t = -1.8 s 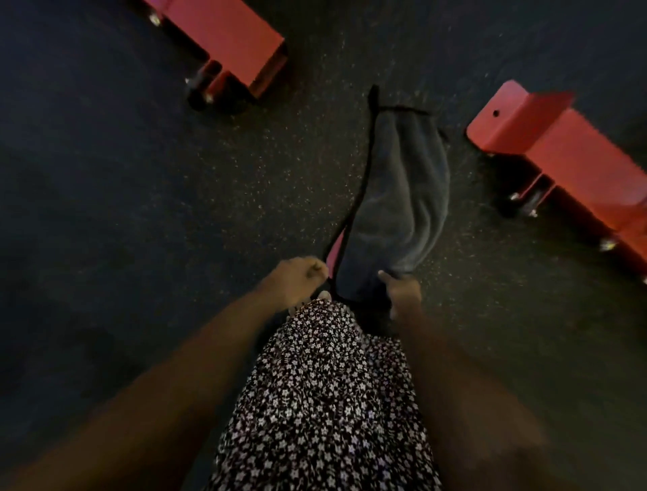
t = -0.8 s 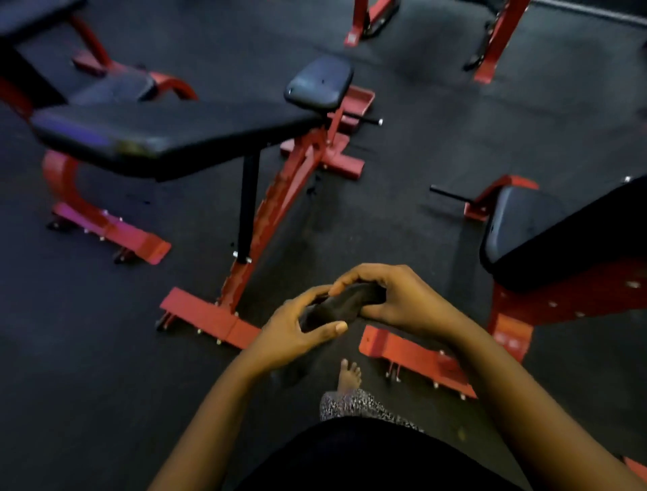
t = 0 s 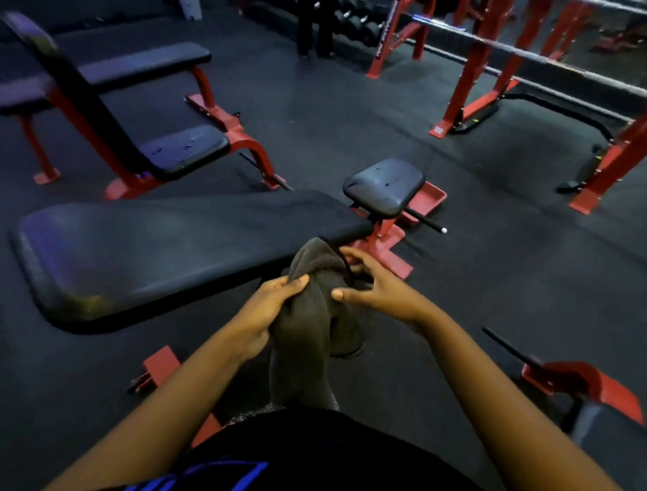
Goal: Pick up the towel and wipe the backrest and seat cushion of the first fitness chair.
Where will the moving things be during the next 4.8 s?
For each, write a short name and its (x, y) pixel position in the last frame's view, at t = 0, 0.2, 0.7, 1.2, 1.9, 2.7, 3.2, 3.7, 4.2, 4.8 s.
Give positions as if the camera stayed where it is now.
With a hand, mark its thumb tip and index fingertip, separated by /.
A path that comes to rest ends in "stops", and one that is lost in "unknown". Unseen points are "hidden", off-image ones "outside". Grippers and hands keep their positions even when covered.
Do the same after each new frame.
gray towel with pink underside: (310, 309) (299, 264) (289, 226) (298, 230) (325, 210) (245, 182) (128, 229) (110, 228) (104, 199) (237, 229)
left hand: (306, 275)/(319, 278) (291, 232)/(304, 240) (257, 201)/(271, 206) (264, 226)/(261, 233) (305, 202)/(287, 204) (204, 254)/(183, 263) (171, 279)/(146, 313) (170, 279)/(145, 316) (163, 281)/(144, 318) (212, 210)/(173, 215)
right hand: (335, 293)/(340, 251) (334, 263)/(332, 257) (323, 200)/(314, 193) (304, 192)/(306, 201) (290, 189)/(284, 188) (229, 171)/(202, 151) (133, 248)/(77, 237) (101, 261)/(50, 258) (58, 206)/(31, 191) (226, 262)/(195, 247)

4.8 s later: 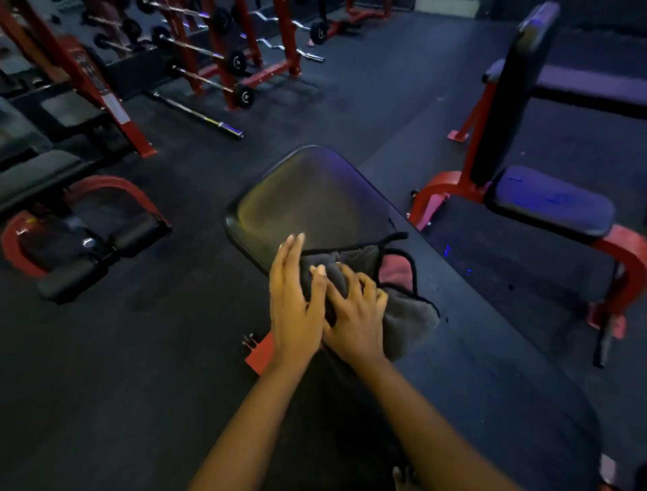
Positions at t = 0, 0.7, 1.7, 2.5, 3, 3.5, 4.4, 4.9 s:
gray towel with pink underside: (366, 299) (449, 262) (518, 356) (510, 454) (585, 444) (597, 441) outside (493, 482)
left hand: (326, 262)/(308, 230) (361, 287)/(360, 255) (436, 351)/(424, 318) (486, 403)/(485, 362) (555, 427)/(544, 397) (541, 442)/(542, 405) (552, 445)/(558, 407) (464, 418)/(476, 396)
right hand: (314, 302)/(322, 266) (431, 227)/(438, 224) (497, 328)/(511, 309) (471, 440)/(495, 412) (583, 417)/(599, 405) (600, 413)/(610, 418) outside (506, 479)/outside

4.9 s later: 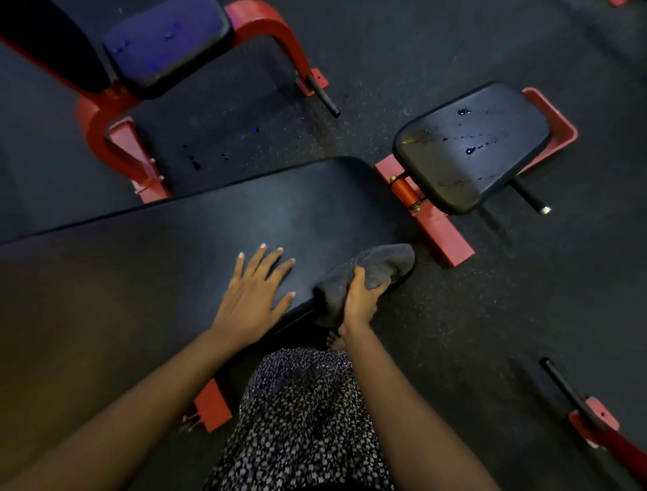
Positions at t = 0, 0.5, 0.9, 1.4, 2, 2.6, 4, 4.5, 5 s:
gray towel with pink underside: (359, 275) (258, 344) (216, 382) (58, 440) outside outside (80, 231) (222, 190) (270, 175)
left hand: (296, 291)/(291, 259) (138, 389)/(128, 348) (121, 415)/(124, 345) outside outside outside (68, 310)/(51, 291) (169, 279)/(150, 255) (251, 196)/(243, 169)
right hand: (358, 268)/(389, 279) (242, 340)/(294, 334) (194, 388)/(254, 351) (126, 468)/(9, 468) outside outside (30, 237)/(38, 216) (184, 188)/(195, 178) (243, 166)/(249, 167)

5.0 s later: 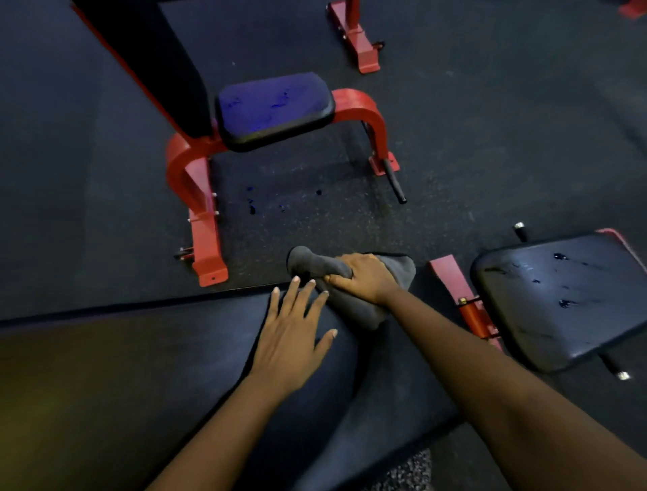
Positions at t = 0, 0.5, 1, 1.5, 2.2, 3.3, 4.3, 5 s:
gray towel with pink underside: (349, 283) (423, 277) (474, 333) (525, 379) outside outside outside (577, 339)
left hand: (338, 329)/(327, 279) (434, 344)/(421, 310) (430, 348)/(416, 313) (476, 355)/(465, 364) outside outside outside (583, 393)/(544, 375)
right hand: (326, 272)/(325, 263) (420, 266)/(420, 261) (476, 326)/(475, 314) (539, 357)/(526, 353) outside outside outside (592, 354)/(560, 356)

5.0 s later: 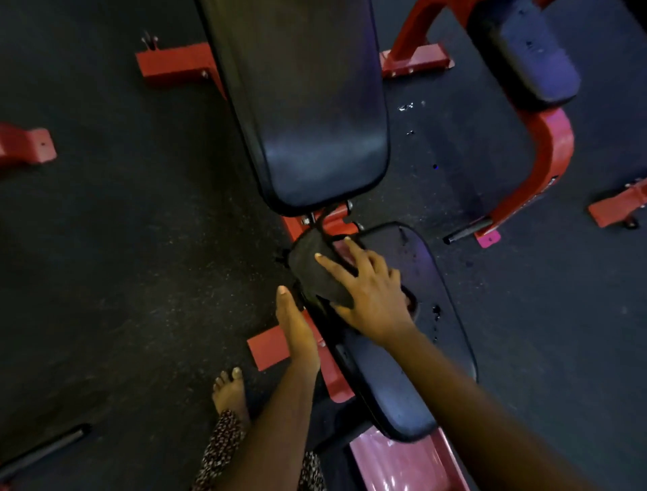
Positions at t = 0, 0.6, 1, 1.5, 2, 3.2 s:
gray towel with pink underside: (344, 278) (382, 245) (417, 247) (355, 340) (458, 326) (450, 247)
left hand: (284, 278)/(293, 280) (304, 270)/(295, 264) (314, 270)/(295, 264) (322, 300)/(309, 284) (399, 339)/(403, 305) (412, 324)/(410, 292)
right hand: (328, 304)/(322, 252) (367, 253)/(376, 220) (402, 240)/(419, 216) (332, 371)/(349, 326) (450, 328)/(472, 302) (449, 254)/(455, 223)

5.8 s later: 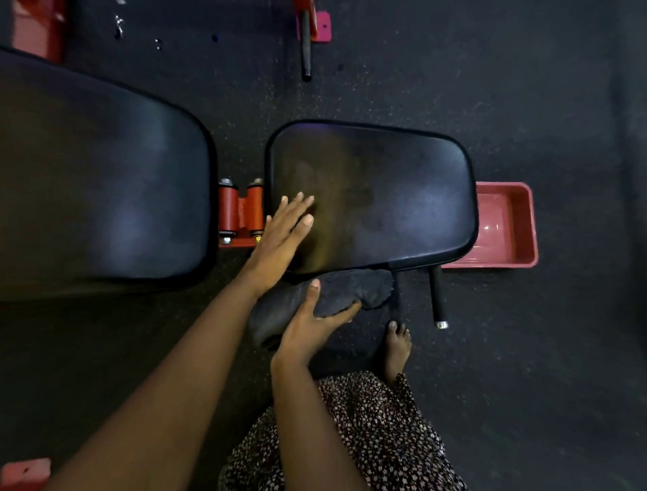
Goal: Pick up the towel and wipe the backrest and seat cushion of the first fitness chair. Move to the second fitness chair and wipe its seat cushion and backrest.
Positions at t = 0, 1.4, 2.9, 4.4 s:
gray towel with pink underside: hidden (277, 162) outside outside
left hand: (311, 216)/(312, 196) (259, 272)/(280, 269) outside outside

